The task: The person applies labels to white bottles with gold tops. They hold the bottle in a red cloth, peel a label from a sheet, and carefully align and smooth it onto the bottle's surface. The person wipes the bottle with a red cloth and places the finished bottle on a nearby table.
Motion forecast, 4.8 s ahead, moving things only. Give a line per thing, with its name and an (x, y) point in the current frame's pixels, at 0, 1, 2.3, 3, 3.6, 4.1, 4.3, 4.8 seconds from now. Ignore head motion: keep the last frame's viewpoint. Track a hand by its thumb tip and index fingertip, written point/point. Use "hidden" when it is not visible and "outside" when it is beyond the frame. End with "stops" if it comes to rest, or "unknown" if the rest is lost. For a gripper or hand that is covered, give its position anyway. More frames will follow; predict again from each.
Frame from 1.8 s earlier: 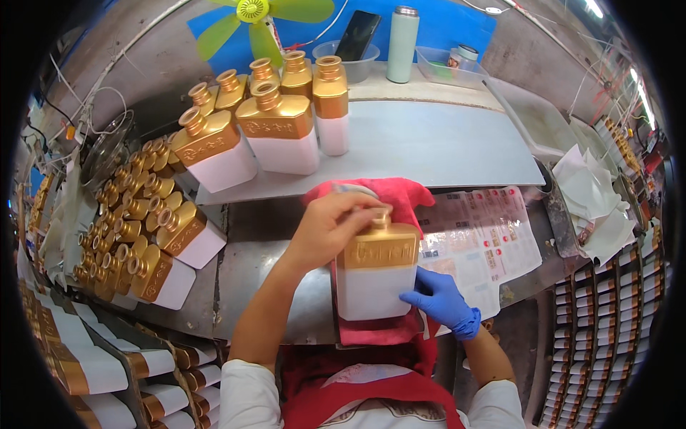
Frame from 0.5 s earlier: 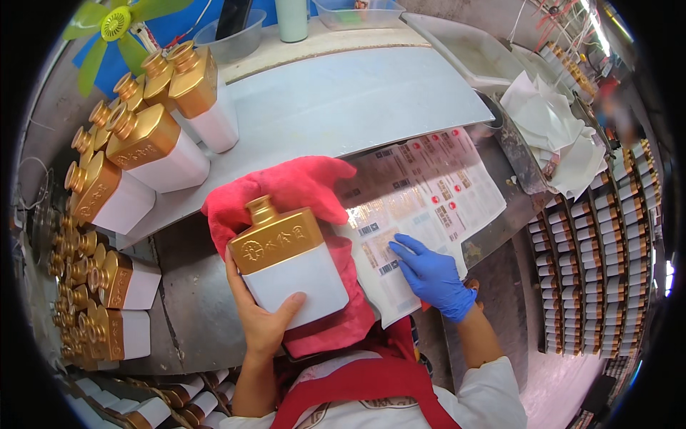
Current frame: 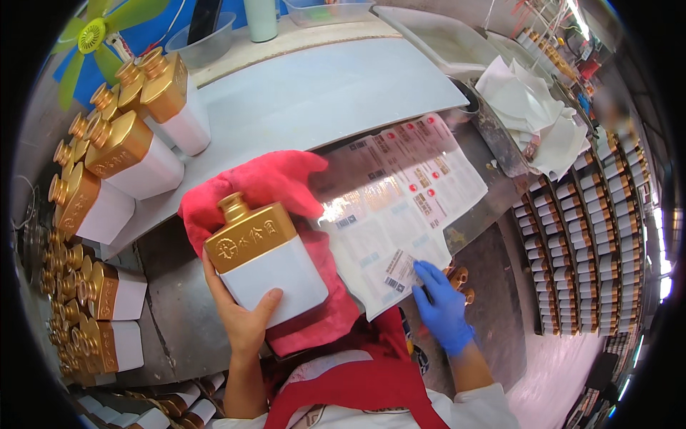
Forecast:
white bottle with gold top: (265, 265) (265, 264) (268, 262) (268, 262) (285, 254) (267, 262) (264, 263) (271, 257)
clear label with text and barcode: (401, 271) (348, 317) (279, 285) (278, 281) hidden hidden hidden (280, 296)
red plastic scraper card: hidden (417, 364) hidden hidden (349, 290) (355, 292) (354, 293) hidden
left hand: (278, 291)/(208, 248) (231, 290)/(213, 241) (266, 276)/(214, 241) (288, 295)/(212, 239) (286, 253)/(248, 203) (315, 243)/(293, 189) (314, 240)/(288, 188) (283, 257)/(246, 201)
right hand: (417, 289)/(425, 266) (377, 325)/(382, 316) (290, 277)/(301, 218) (299, 284)/(304, 222) (313, 241)/(309, 215) (322, 244)/(314, 222) (319, 245)/(311, 223) (294, 284)/(300, 230)

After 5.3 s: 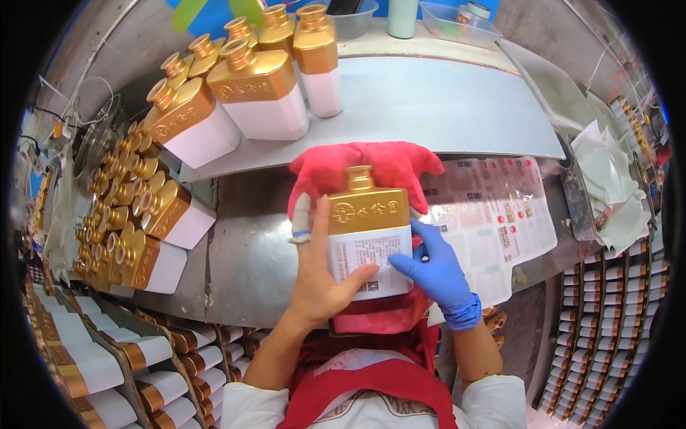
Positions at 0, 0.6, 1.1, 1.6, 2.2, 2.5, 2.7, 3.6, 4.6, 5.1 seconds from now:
red plastic scraper card: hidden hidden hidden hidden hidden hidden (453, 267) (420, 243) (411, 259) (350, 276)
left hand: (368, 266)/(324, 198) (382, 274)/(326, 198) (374, 274)/(323, 195) (362, 283)/(319, 200) (356, 256)/(321, 208) (341, 244)/(317, 204) (342, 247)/(318, 205) (347, 271)/(319, 216) (355, 296)/(322, 237) (370, 282)/(352, 244)
right hand: (388, 262)/(404, 220) (391, 249)/(402, 216) (385, 268)/(399, 223) (384, 282)/(403, 224) (391, 251)/(408, 208) (398, 240)/(405, 208) (455, 230)/(439, 218) (409, 253)/(415, 227) (425, 283)/(416, 278) (369, 301)/(344, 292)

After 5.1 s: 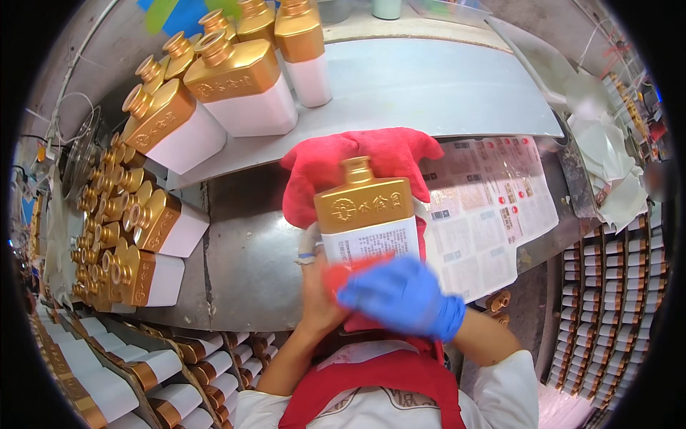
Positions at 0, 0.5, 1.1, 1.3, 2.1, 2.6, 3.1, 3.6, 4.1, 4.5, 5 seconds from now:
white bottle with gold top: (368, 231) (365, 238) (357, 240) (366, 240) (355, 245) (356, 246) (358, 243) (371, 241) stops
clear label with text and barcode: (372, 249) (368, 263) hidden hidden hidden hidden hidden hidden hidden hidden hidden
clear label with red logo: (510, 219) (510, 219) (510, 219) (510, 219) (510, 219) (493, 244) (487, 264) (523, 284) (378, 271) (379, 264) (375, 267)
red plastic scraper card: (354, 275) (365, 315) (467, 279) (479, 297) (481, 287) (489, 313) (481, 312) hidden hidden hidden hidden
left hand: (374, 277)/(352, 240) (365, 281)/(341, 246) (365, 297)/(372, 268) (381, 290)/(368, 251) (365, 292)/(305, 240) (368, 293)/(308, 236) (371, 292)/(308, 234) (381, 289)/(320, 231) (334, 303)/(319, 227) (364, 261)/(320, 214) (359, 265)/(320, 216)
right hand: (375, 298)/(350, 293) (390, 319)/(371, 308) (479, 273)/(475, 254) (478, 265)/(473, 271) (485, 251)/(483, 236) (500, 285)/(501, 254) (495, 280)/(493, 286) (531, 288)/(534, 290) (401, 274)/(407, 269) (398, 257)/(408, 255) (397, 261)/(408, 258)

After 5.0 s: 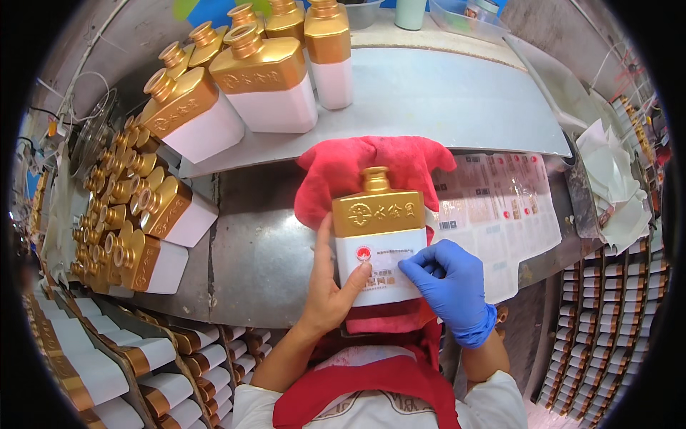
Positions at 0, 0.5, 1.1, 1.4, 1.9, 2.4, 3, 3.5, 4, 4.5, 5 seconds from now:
left hand: (369, 266)/(333, 215) (382, 274)/(333, 213) (368, 271)/(327, 218) (370, 260)/(327, 209) (380, 270)/(326, 209) (380, 277)/(323, 209) (374, 271)/(322, 207) (376, 274)/(326, 205) (375, 275)/(327, 206) (374, 260)/(329, 199) (380, 266)/(328, 196)
right hand: (406, 265)/(417, 263) (408, 273)/(419, 272) (408, 273)/(420, 273) (408, 274)/(420, 273) (413, 276)/(432, 228) (401, 281)/(420, 233) (416, 263)/(430, 221) (419, 267)/(433, 225) (404, 283)/(422, 232) (405, 278)/(427, 222) (404, 257)/(427, 208)

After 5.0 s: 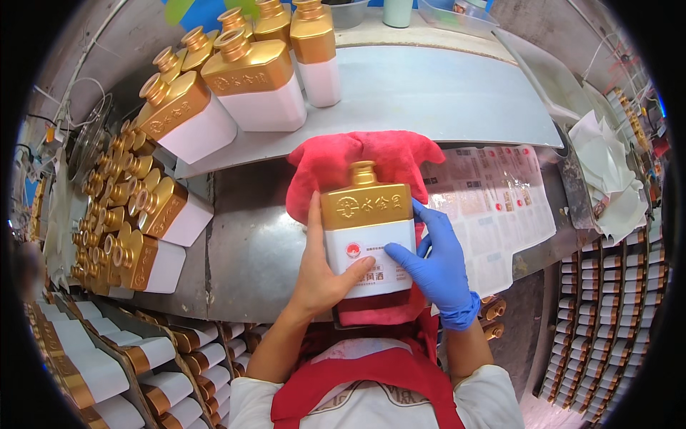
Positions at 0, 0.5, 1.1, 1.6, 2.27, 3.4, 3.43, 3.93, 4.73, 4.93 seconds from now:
left hand: (370, 259)/(318, 192) (354, 255)/(313, 198) (337, 255)/(321, 210) (361, 259)/(323, 209) (351, 243)/(320, 204) (354, 241)/(322, 198) (354, 241)/(322, 198) (353, 241)/(321, 199) (345, 264)/(320, 207) (352, 280)/(324, 212)
right hand: (394, 250)/(416, 202) (414, 236)/(421, 206) (399, 269)/(415, 226) (396, 266)/(415, 223) (393, 247)/(412, 208) (393, 240)/(404, 213) (393, 243)/(405, 215) (392, 244)/(404, 215) (481, 220)/(450, 224) (472, 260)/(463, 236)

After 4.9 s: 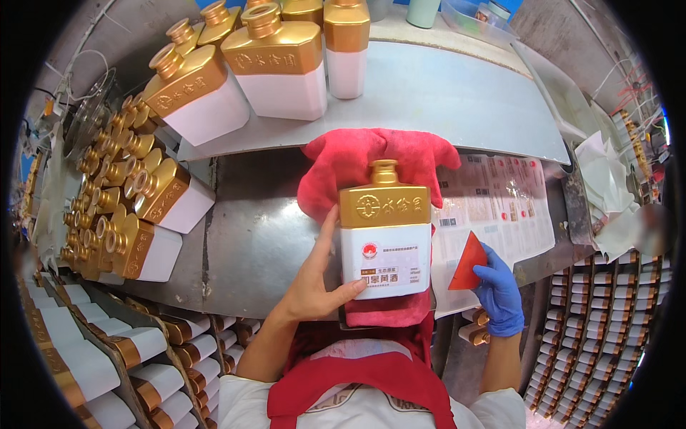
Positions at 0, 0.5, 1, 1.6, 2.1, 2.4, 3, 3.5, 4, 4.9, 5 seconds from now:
red plastic scraper card: (469, 265) (422, 269) (413, 265) (411, 262) (409, 261) (410, 262) (395, 280) (417, 249) (383, 262) (365, 319) (366, 306)
left hand: (363, 280)/(336, 208) (370, 299)/(335, 211) (381, 302)/(338, 221) (380, 302)/(337, 219) (379, 302)/(337, 218) (377, 301)/(335, 217) (365, 279)/(337, 212) (367, 291)/(334, 217) (364, 324)/(335, 234) (336, 341)/(322, 319) (328, 339)/(312, 313)
right hand: (478, 266)/(470, 242) (427, 275)/(440, 247) (418, 268)/(428, 241) (414, 262)/(423, 238) (410, 262)/(421, 236) (418, 266)/(428, 236) (403, 283)/(418, 252) (412, 264)/(418, 245) (393, 293)/(377, 285) (382, 334)/(365, 327) (389, 312)/(374, 304)

